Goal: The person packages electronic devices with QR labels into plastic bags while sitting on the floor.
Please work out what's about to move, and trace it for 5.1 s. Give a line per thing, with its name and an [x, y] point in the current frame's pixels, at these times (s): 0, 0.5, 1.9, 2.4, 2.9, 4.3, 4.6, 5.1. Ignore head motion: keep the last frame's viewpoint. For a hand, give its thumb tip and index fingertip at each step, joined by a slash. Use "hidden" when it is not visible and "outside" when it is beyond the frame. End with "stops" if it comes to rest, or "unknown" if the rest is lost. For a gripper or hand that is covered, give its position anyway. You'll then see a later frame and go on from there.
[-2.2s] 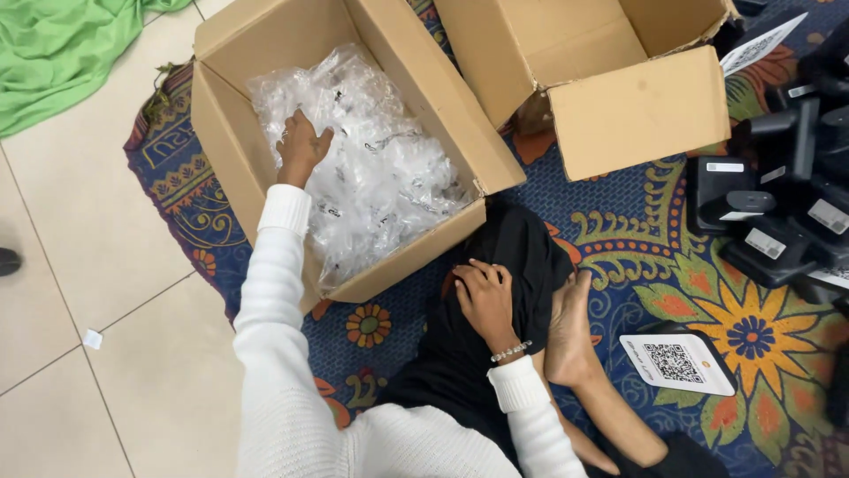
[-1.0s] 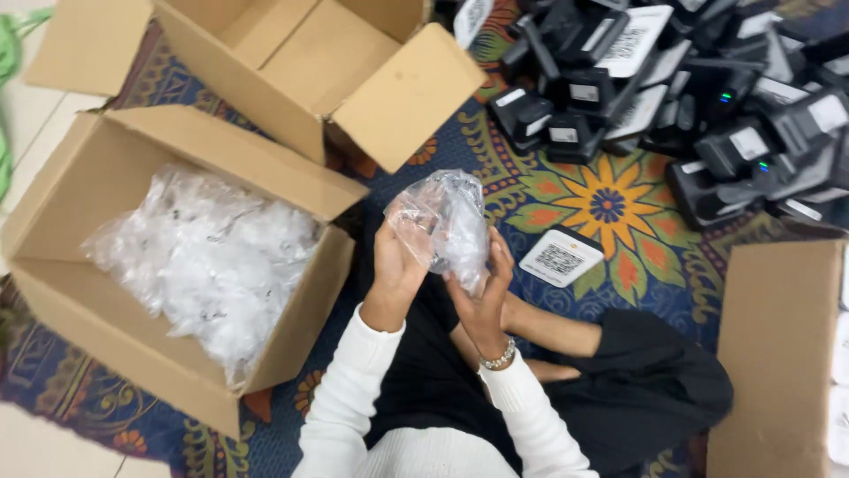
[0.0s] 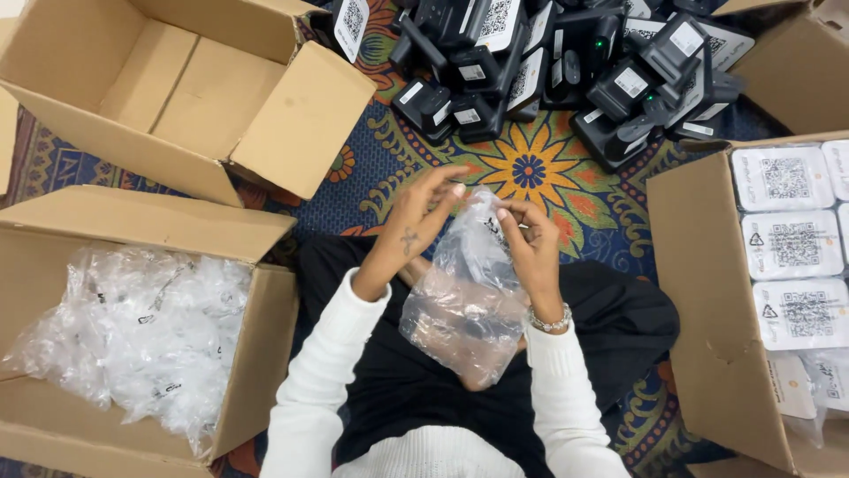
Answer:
clear plastic bag: [467, 292] [490, 302] [476, 223] [492, 259] [484, 280] [439, 264] [438, 255] [469, 255]
left hand: [456, 188]/[459, 166] [481, 201]/[488, 194] [415, 190]/[418, 193] [439, 206]/[441, 206] [413, 207]/[411, 204] [361, 163]/[375, 166] [359, 171]/[372, 169] [379, 180]/[386, 185]
right hand: [502, 214]/[501, 205] [502, 220]/[497, 216] [535, 227]/[531, 227] [571, 223]/[571, 221] [572, 224]/[576, 222] [486, 307]/[493, 240] [475, 294]/[482, 256] [556, 254]/[558, 249]

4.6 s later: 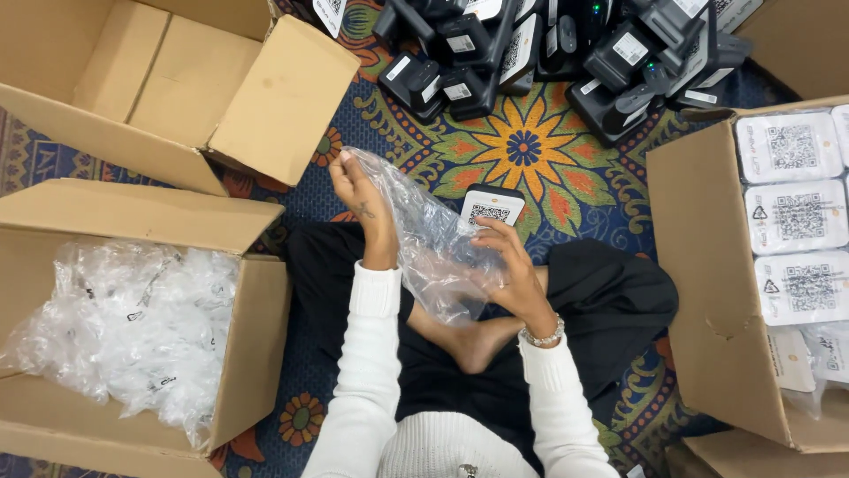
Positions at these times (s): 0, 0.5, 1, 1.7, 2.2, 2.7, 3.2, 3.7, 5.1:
clear plastic bag: [427, 242] [459, 240] [462, 250] [429, 238] [432, 235] [441, 234] [426, 234] [427, 235] [348, 219]
left hand: [344, 156]/[357, 154] [364, 165]/[373, 170] [385, 197]/[383, 193] [384, 225]/[381, 204] [375, 236]/[380, 225] [377, 240]/[364, 231] [352, 225]/[349, 229] [346, 224]/[343, 224] [424, 219]/[405, 207]
right hand: [466, 280]/[471, 241] [548, 237]/[550, 231] [530, 226]/[542, 221] [494, 256]/[497, 247] [491, 269]/[485, 260] [510, 269]/[509, 265] [513, 272]/[512, 268] [520, 254]/[518, 254] [430, 258]/[432, 213]

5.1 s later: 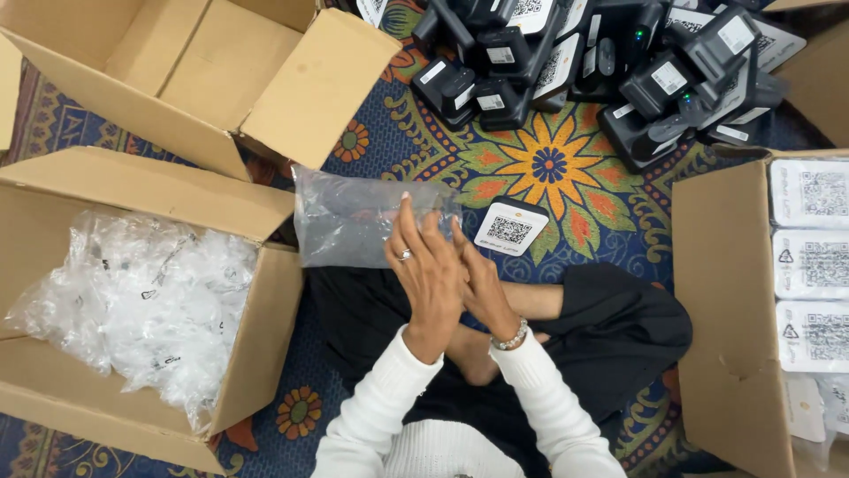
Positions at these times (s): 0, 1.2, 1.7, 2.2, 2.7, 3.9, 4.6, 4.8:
clear plastic bag: [371, 219] [397, 196] [397, 197] [368, 209] [376, 214] [441, 235] [499, 253] [498, 236]
black device with white QR face: [511, 227] [511, 227] [511, 227] [510, 231] [501, 286] [457, 258] [493, 228] [497, 220]
left hand: [448, 227]/[431, 213] [434, 248]/[439, 208] [446, 246]/[450, 199] [440, 254]/[452, 198] [462, 272]/[463, 204] [517, 309]/[530, 267] [537, 331]/[548, 299] [526, 298]/[542, 270]
right hand: [448, 265]/[455, 221] [473, 214]/[477, 205] [484, 210]/[481, 195] [520, 225]/[529, 202] [541, 252]/[521, 236] [481, 292]/[495, 271] [488, 275]/[495, 253] [487, 250]/[499, 230]

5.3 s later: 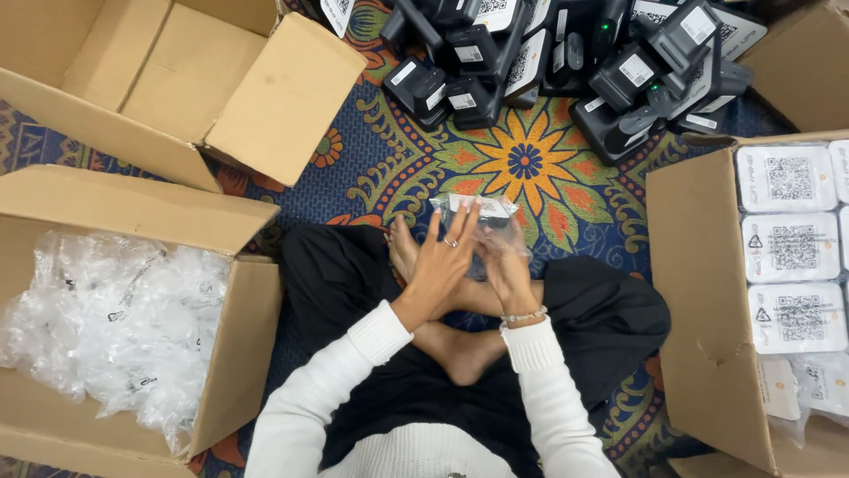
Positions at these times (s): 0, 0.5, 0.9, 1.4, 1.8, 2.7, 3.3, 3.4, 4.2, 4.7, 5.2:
clear plastic bag: [480, 228] [481, 236] [483, 235] [477, 235] [470, 242] [461, 249] [467, 253] [478, 248] [498, 202] [485, 183] [489, 196]
black device with white QR face: [478, 216] [478, 223] [478, 227] [475, 229] [470, 234] [462, 240] [466, 245] [471, 240] [494, 193] [483, 184] [487, 197]
left hand: [466, 249]/[470, 222] [427, 257]/[426, 245] [435, 232]/[426, 212] [437, 232]/[423, 231] [436, 236]/[433, 233] [425, 253]/[443, 234] [417, 268]/[406, 236] [426, 262]/[423, 228] [451, 208]/[470, 183] [449, 201]/[472, 170] [467, 203]/[457, 205]
right hand: [489, 233]/[508, 213] [515, 290]/[525, 239] [531, 254]/[539, 242] [500, 259]/[510, 226] [478, 282]/[488, 262] [434, 275]/[440, 245] [502, 283]/[517, 260] [515, 264]/[527, 236] [529, 223]/[525, 191] [512, 208]/[507, 176] [492, 215]/[506, 218]

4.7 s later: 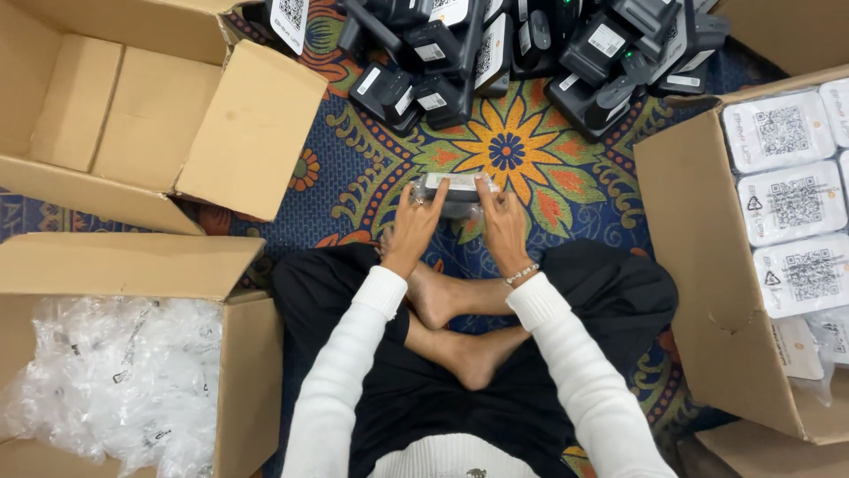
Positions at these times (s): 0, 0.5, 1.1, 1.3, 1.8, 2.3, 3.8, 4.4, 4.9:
clear plastic bag: [454, 195] [462, 206] [541, 310] [613, 341] [719, 351] [847, 361] outside [818, 362] [818, 362]
black device with white QR face: [454, 194] [462, 206] [549, 314] [611, 344] [718, 350] [847, 361] outside [818, 362] [818, 362]
left hand: [426, 210]/[445, 177] [446, 209]/[436, 212] [535, 304]/[546, 232] [580, 327]/[595, 269] [685, 322]/[686, 292] [639, 365]/[664, 342] [635, 360]/[658, 342] [455, 275]/[475, 248] [335, 100]/[339, 76]
right hand: [491, 209]/[481, 179] [472, 219]/[487, 220] [527, 283]/[539, 243] [587, 311]/[613, 271] [709, 350]/[695, 336] outside/[844, 370] [831, 297]/outside [489, 244]/[519, 220] [415, 234]/[435, 212]

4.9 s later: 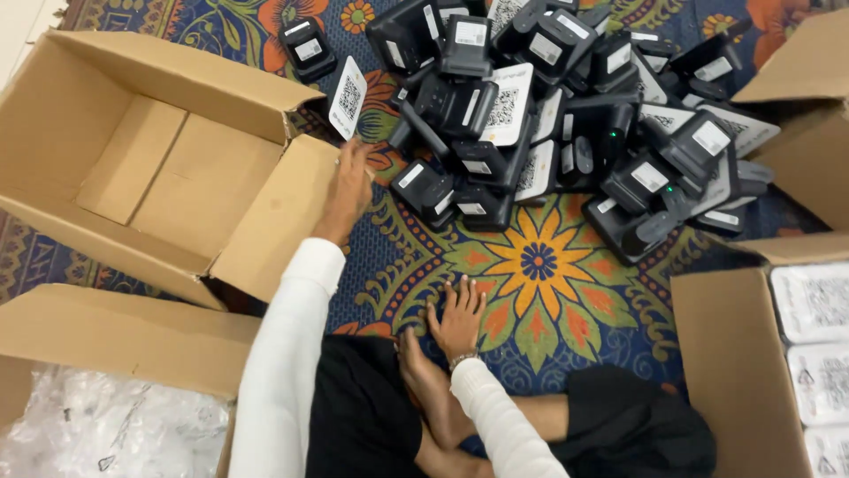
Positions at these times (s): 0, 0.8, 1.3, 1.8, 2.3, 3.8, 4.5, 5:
black device with white QR face: [306, 49] [277, 22] [276, 60] [387, 74] [445, 278] [472, 373] stops
clear plastic bag: hidden hidden hidden hidden hidden outside outside [407, 424]
left hand: [361, 167]/[368, 144] [297, 64]/[254, 3] [295, 80]/[281, 57] [380, 133]/[384, 110] [435, 319]/[427, 296] outside outside [368, 410]/[361, 411]
right hand: [430, 302]/[450, 280] [434, 307]/[442, 289] [436, 302]/[443, 285] [435, 307]/[443, 290] [474, 300]/[460, 287] outside outside [449, 429]/[461, 403]

